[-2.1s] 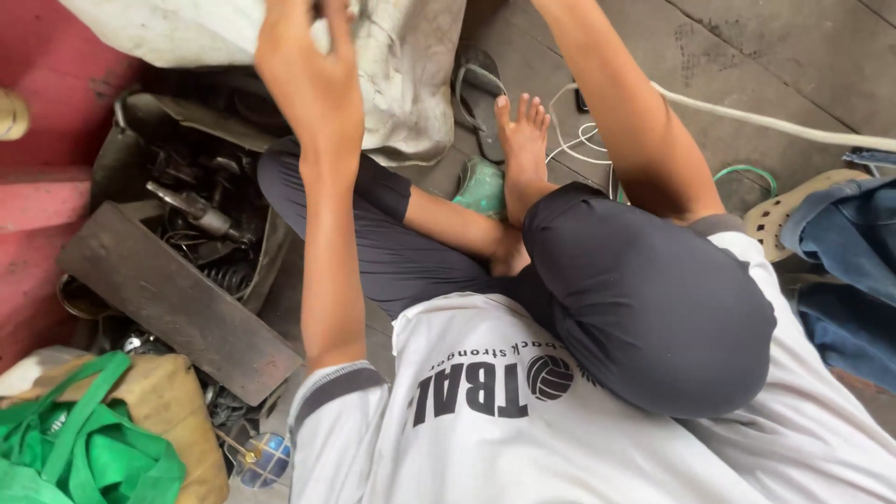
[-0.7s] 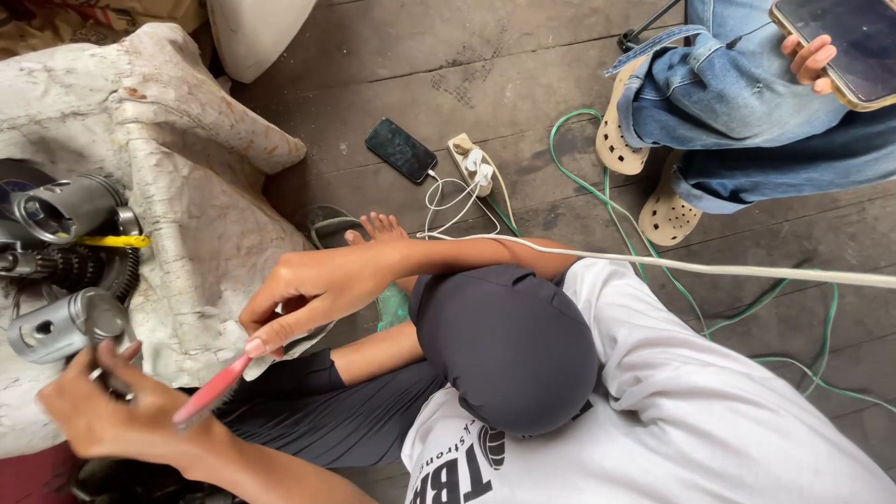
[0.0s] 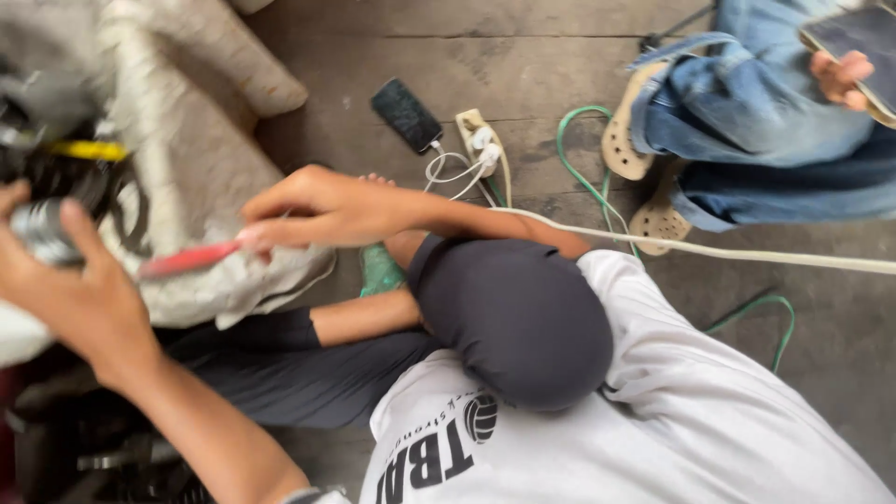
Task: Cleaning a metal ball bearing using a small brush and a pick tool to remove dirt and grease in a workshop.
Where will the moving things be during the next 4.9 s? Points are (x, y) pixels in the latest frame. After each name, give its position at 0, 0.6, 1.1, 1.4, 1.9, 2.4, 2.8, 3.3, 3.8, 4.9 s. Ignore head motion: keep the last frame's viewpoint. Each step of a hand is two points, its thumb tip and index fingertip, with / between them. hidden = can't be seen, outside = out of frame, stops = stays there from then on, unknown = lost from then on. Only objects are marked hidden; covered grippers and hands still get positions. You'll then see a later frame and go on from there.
small red-handled brush: (203, 256) (250, 159) (256, 170) (258, 173) (253, 196) (318, 269) (321, 241) (312, 266) (299, 259) (288, 288)
metal ball bearing: hidden hidden hidden (113, 158) (175, 237) (289, 277) (325, 273) (314, 285) (314, 284) (298, 297)
left hand: (68, 212)/(20, 188) (91, 167)/(82, 156) (106, 152)/(104, 146) (115, 176)/(85, 160) (146, 287)/(138, 229) (252, 323)/(247, 263) (322, 309)/(274, 278) (305, 323)/(271, 288) (314, 313)/(272, 284) (294, 337)/(250, 302)
right hand: (256, 237)/(267, 257) (273, 159)/(285, 196) (272, 168)/(284, 200) (276, 173)/(288, 205) (295, 202)/(268, 196) (326, 266)/(315, 253) (301, 270)/(314, 241) (300, 279)/(324, 244) (287, 277)/(314, 247) (258, 276)/(304, 258)

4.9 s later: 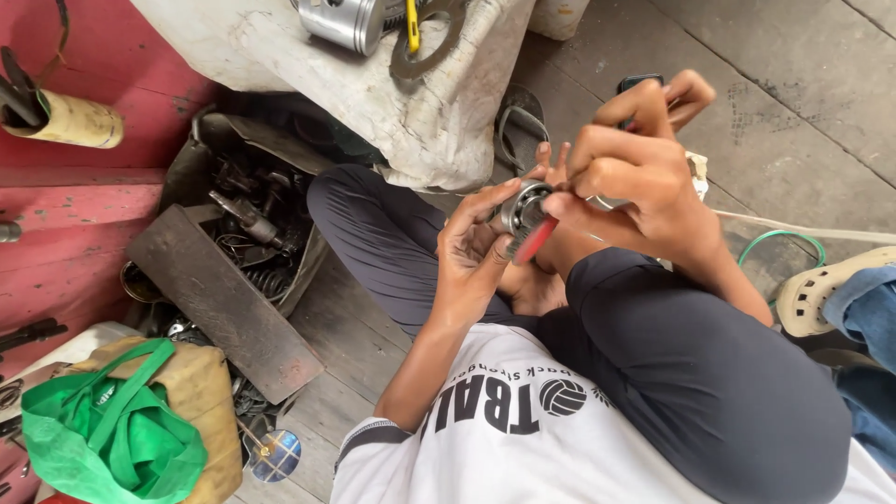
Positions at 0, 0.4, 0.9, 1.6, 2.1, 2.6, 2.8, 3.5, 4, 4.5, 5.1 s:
small red-handled brush: (567, 203) (586, 185) (612, 176) (596, 185) (567, 180) (551, 171) (556, 185) (570, 191) (560, 185) (577, 187) (564, 190)
metal ball bearing: (526, 210) (541, 213) (519, 217) (506, 196) (512, 193) (496, 181) (495, 183) (500, 200) (490, 191) (491, 189) (500, 198)
left hand: (525, 242)/(516, 186) (533, 243)/(526, 189) (526, 251)/(511, 198) (524, 232)/(503, 188) (517, 222)/(453, 165) (497, 216)/(430, 159) (503, 221)/(432, 153) (510, 229)/(427, 156) (505, 216)/(421, 153) (503, 213)/(430, 153) (513, 225)/(425, 154)
right hand: (553, 173)/(610, 193) (559, 177)/(612, 193) (576, 180)/(633, 191) (590, 147)/(576, 194) (556, 175)/(569, 195) (582, 178)/(555, 161) (565, 203)/(564, 175) (563, 201)/(564, 180) (563, 188)/(579, 181) (569, 194)/(569, 177) (570, 194)/(572, 176)

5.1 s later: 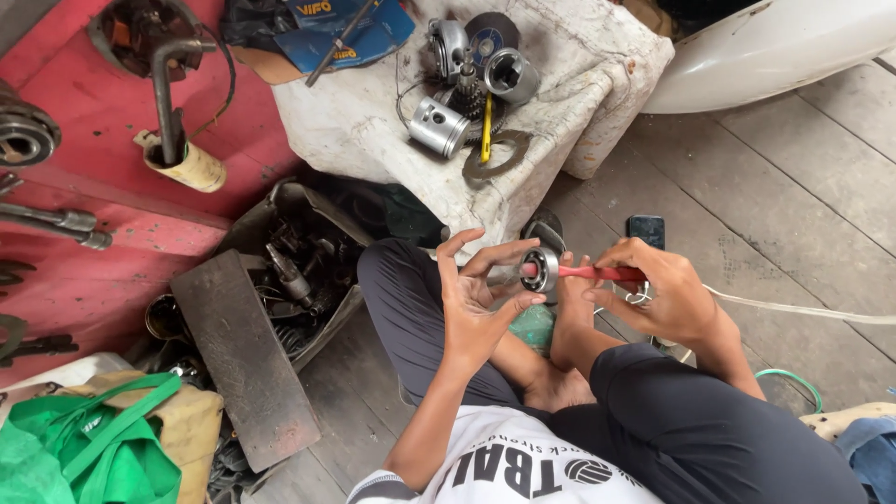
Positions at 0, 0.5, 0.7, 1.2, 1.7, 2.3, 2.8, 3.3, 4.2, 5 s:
small red-handled brush: (588, 273) (584, 270) (589, 268) (589, 276) (590, 279) (622, 253) (646, 301) (641, 299) (657, 302) (668, 291)
metal ball bearing: (539, 270) (542, 268) (544, 267) (548, 271) (552, 270) (499, 270) (597, 305) (599, 309) (597, 311) (585, 319)
left hand: (547, 294)/(481, 226) (555, 296)/(477, 219) (558, 298)/(477, 220) (563, 300)/(482, 222) (561, 310)/(491, 231) (529, 292)/(440, 260) (594, 331)/(551, 270) (596, 345)/(538, 289) (600, 342)/(535, 286) (583, 355)/(526, 292)
right hand: (592, 277)/(596, 263) (595, 276)/(589, 254) (589, 272)/(595, 260) (592, 288)/(594, 265) (593, 285)/(584, 283) (627, 257)/(621, 247) (627, 308)/(650, 282) (626, 298)/(663, 287) (638, 289)/(691, 261) (636, 302)/(681, 276)

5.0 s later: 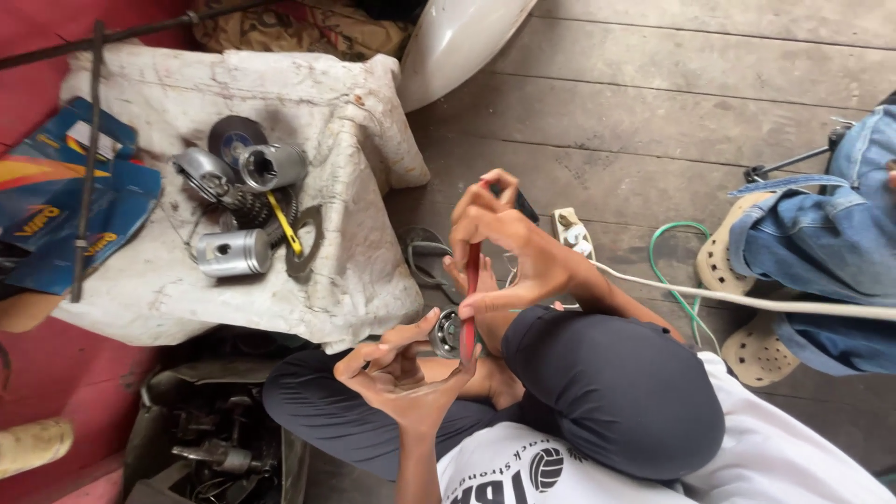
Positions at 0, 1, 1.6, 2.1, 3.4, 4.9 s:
small red-handled brush: (472, 280) (460, 287) (461, 286) (459, 301) (471, 280) (529, 297)
metal ball bearing: (451, 333) (450, 334) (451, 330) (453, 331) (456, 328) (484, 329)
left hand: (476, 360)/(383, 356) (472, 351)/(385, 357) (473, 348)/(382, 359) (475, 351)/(391, 360) (479, 346)/(394, 357) (493, 363)/(417, 338)
right hand: (457, 306)/(471, 262) (442, 296)/(467, 285) (424, 294)/(458, 276) (424, 307)/(461, 283) (434, 284)/(474, 262) (510, 295)/(526, 271)

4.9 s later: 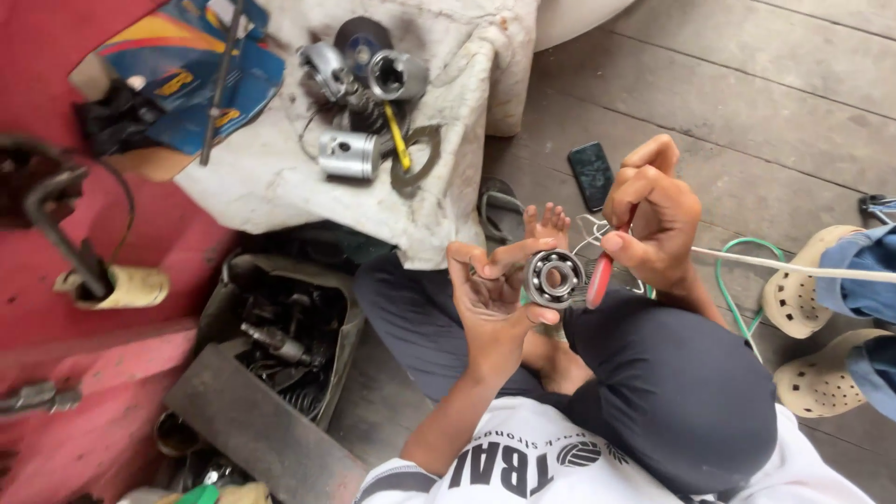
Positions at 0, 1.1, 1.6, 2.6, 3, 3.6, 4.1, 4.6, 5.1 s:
small red-handled brush: (609, 255) (596, 238) (598, 235) (582, 229) (587, 224) (579, 219) (615, 230) (607, 230) (594, 204)
metal ball bearing: (554, 277) (557, 246) (557, 245) (528, 247) (539, 268) (528, 259) (539, 259) (518, 267) (513, 265)
left hand: (560, 311)/(480, 273) (569, 275)/(549, 235) (557, 274)/(536, 231) (528, 282)/(507, 248) (535, 301)/(524, 268) (530, 284)/(500, 256) (542, 280)/(513, 261) (520, 274)/(503, 253) (506, 288)/(491, 246)
right hand: (595, 247)/(609, 229) (587, 224)/(600, 214) (586, 212)/(609, 207) (561, 209)/(592, 206) (575, 210)/(603, 205) (557, 219)/(588, 210) (589, 227)/(628, 221) (584, 226)/(617, 222) (569, 209)/(599, 205)

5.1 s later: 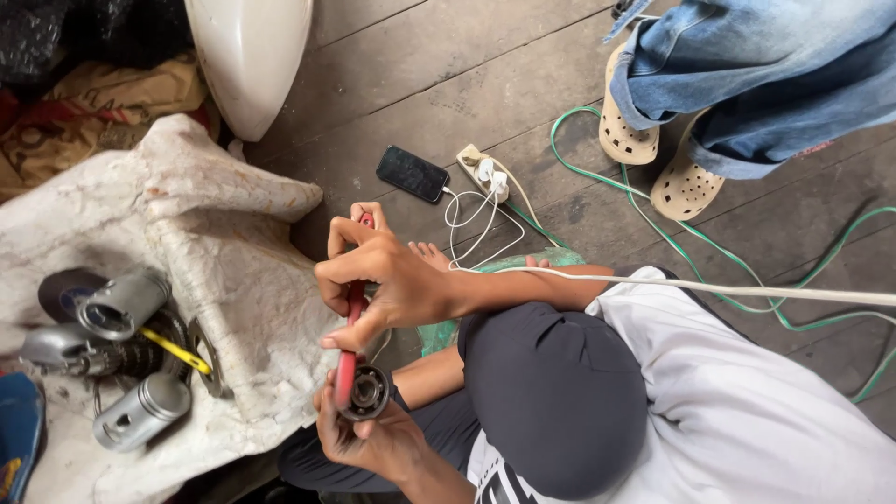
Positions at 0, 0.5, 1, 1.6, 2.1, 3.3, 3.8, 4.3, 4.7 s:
small red-handled brush: (353, 322) (362, 317) (358, 311) (378, 228) (357, 219) (366, 361) (375, 334) (343, 328) (353, 323)
metal ball bearing: (363, 392) (377, 383) (367, 384) (322, 397) (308, 368) (379, 377) (396, 368) (354, 377) (351, 370)
left hand: (365, 427)/(336, 388) (392, 403)/(356, 370) (375, 401)/(343, 369) (344, 409)/(303, 397) (303, 397)/(290, 363) (395, 401)/(365, 372) (423, 380)/(371, 384) (369, 388)/(339, 370) (367, 384)/(337, 368)
right hand: (335, 346)/(356, 321) (334, 330)/(369, 303) (339, 324)/(360, 306) (373, 210)/(371, 231) (364, 226)/(352, 229) (359, 382)/(371, 343) (362, 343)/(385, 323) (337, 344)/(347, 317) (348, 343)/(356, 311)

